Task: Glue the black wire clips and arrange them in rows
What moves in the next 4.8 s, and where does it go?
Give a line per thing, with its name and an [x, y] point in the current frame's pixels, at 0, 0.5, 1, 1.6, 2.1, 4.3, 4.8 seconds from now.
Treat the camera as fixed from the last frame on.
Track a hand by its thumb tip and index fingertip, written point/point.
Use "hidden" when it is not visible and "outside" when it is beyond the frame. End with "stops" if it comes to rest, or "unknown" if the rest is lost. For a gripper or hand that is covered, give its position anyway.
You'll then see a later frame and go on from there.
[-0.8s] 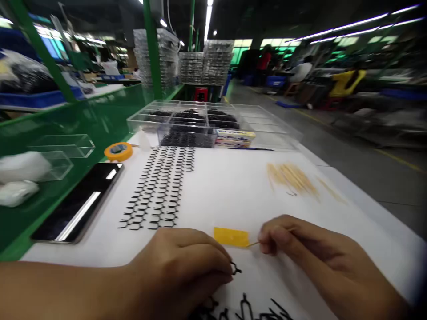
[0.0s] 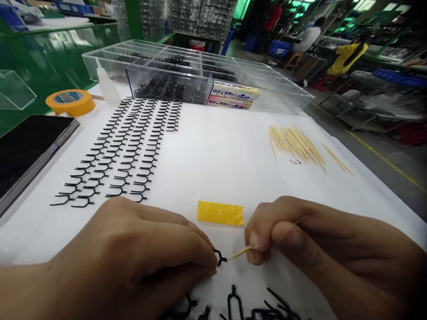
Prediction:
wooden toothpick: [250, 248] [249, 247] [257, 204] [255, 207] [249, 250] [239, 254] hidden
black Y-shaped wire clip: [219, 258] [220, 257] [228, 268] [215, 265] [213, 260] stops
left hand: [209, 261]/[218, 271] [206, 258]/[220, 272] [211, 265]/[218, 273] [204, 246]/[212, 274] [200, 244]/[214, 272] [208, 243]/[217, 270] [208, 246]/[217, 271]
right hand: [259, 219]/[259, 259] [257, 212]/[255, 255] [268, 185]/[265, 220] [260, 187]/[255, 219] unknown

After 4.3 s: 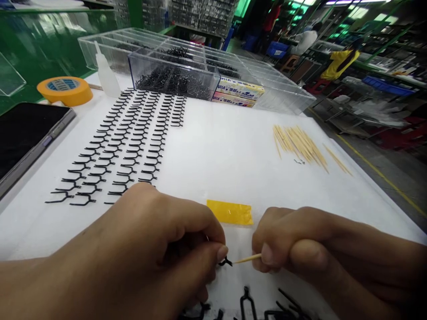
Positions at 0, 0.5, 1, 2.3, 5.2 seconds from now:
wooden toothpick: [256, 257] hidden hidden [286, 226] [269, 228]
black Y-shaped wire clip: [225, 260] [225, 260] [226, 262] [181, 122] [176, 128]
left hand: [220, 244]/[231, 273] [219, 247]/[230, 274] [219, 244]/[225, 270] [176, 124]/[174, 122] unknown

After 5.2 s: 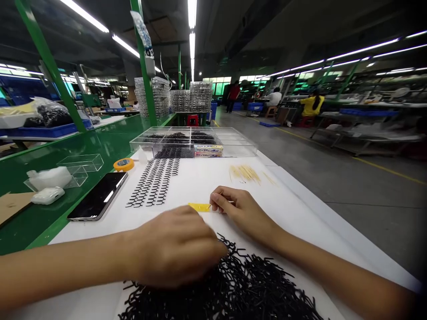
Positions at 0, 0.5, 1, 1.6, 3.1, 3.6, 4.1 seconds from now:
wooden toothpick: [210, 206] [211, 205] [210, 199] [212, 196] [209, 203] stops
right hand: [208, 194]/[211, 206] [212, 195]/[213, 209] [216, 193]/[214, 204] [200, 226]/[198, 222] [202, 226]/[199, 227] stops

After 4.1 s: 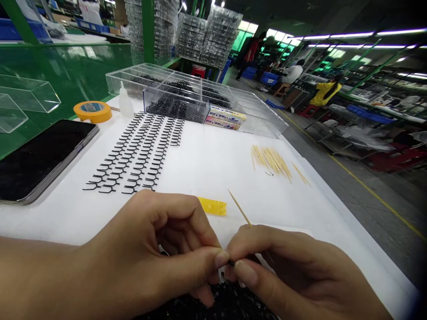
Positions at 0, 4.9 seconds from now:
wooden toothpick: [245, 216] [264, 205]
black Y-shaped wire clip: [230, 262] [238, 238]
right hand: [228, 258]/[223, 268] [239, 237]/[235, 248]

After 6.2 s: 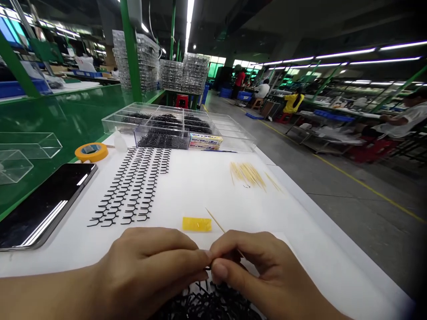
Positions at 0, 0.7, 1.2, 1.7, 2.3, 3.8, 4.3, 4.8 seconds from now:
wooden toothpick: [220, 227] [210, 217] [208, 219] [209, 229] [204, 228] [205, 237] [210, 228] [214, 221]
black Y-shaped wire clip: [209, 267] [198, 247] [197, 244] [196, 240] [195, 238] [197, 249] stops
left hand: [201, 274]/[219, 264] [192, 251]/[199, 252] [190, 250]/[197, 250] [192, 245]/[195, 244] [191, 241]/[196, 245] [191, 240]/[197, 256] [192, 243]/[196, 253] [191, 245]/[195, 258]
right hand: [205, 257]/[206, 269] [214, 205]/[212, 224] [214, 205]/[212, 223] [211, 210]/[209, 230] [215, 212]/[211, 230] [219, 224]/[214, 238] unknown

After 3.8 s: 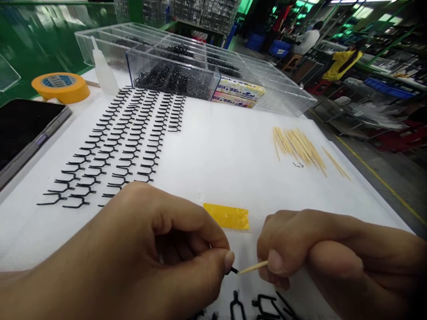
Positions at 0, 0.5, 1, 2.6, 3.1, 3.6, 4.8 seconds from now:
wooden toothpick: [262, 265] [263, 239] [264, 221] hidden hidden hidden hidden
black Y-shaped wire clip: [232, 269] [232, 269] [232, 269] [231, 268] hidden hidden [170, 130]
left hand: [220, 251]/[232, 282] [223, 257]/[228, 275] [217, 256]/[229, 290] [221, 250]/[233, 273] unknown

